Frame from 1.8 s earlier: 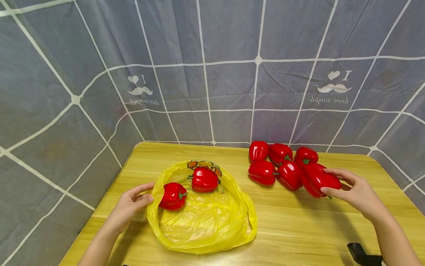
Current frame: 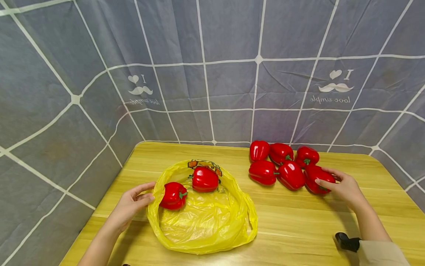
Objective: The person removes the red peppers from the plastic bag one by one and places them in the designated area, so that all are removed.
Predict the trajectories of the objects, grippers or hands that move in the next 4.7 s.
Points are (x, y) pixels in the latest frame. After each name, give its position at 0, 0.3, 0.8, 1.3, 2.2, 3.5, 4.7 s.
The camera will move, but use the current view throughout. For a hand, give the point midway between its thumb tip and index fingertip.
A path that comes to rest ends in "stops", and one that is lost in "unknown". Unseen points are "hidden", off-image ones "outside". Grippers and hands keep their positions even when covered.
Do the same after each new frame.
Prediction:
right hand: (319, 174) (318, 173) (320, 170) (314, 160) (251, 152) (177, 177) (167, 196)

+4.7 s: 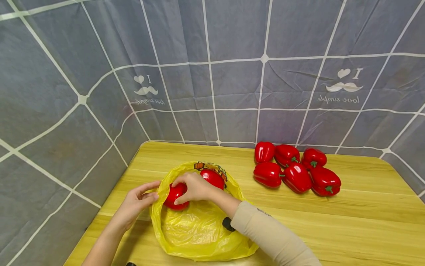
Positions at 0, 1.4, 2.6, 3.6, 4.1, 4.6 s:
red bell pepper: (176, 197) (189, 188) (241, 181) (276, 199) stops
right hand: (171, 196) (189, 187) (244, 180) (280, 198) stops

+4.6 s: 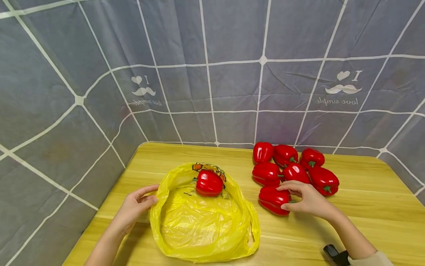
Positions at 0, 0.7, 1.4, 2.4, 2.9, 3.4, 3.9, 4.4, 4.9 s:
right hand: (277, 200) (276, 192) (258, 177) (213, 171) (201, 173) (198, 172) (196, 174) (199, 176) (201, 180)

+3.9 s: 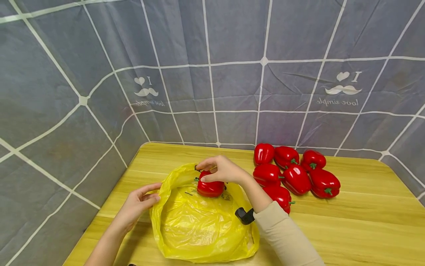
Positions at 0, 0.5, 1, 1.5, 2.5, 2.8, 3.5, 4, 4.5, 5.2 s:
red bell pepper: (211, 184) (211, 184) (210, 184) (207, 187) (198, 191) (196, 191) (194, 187) (198, 185) (210, 181) (231, 179)
right hand: (197, 174) (200, 176) (202, 180) (199, 186) (190, 190) (189, 189) (188, 185) (192, 183) (204, 178) (226, 176)

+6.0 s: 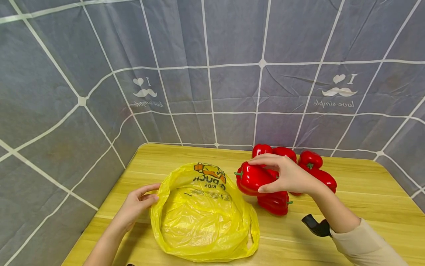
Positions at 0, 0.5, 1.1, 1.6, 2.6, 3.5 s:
red bell pepper: (256, 180) (276, 184) (297, 193) (309, 201) (314, 208) (310, 207)
right hand: (252, 177) (271, 181) (296, 190) (306, 198) (311, 205) (305, 205)

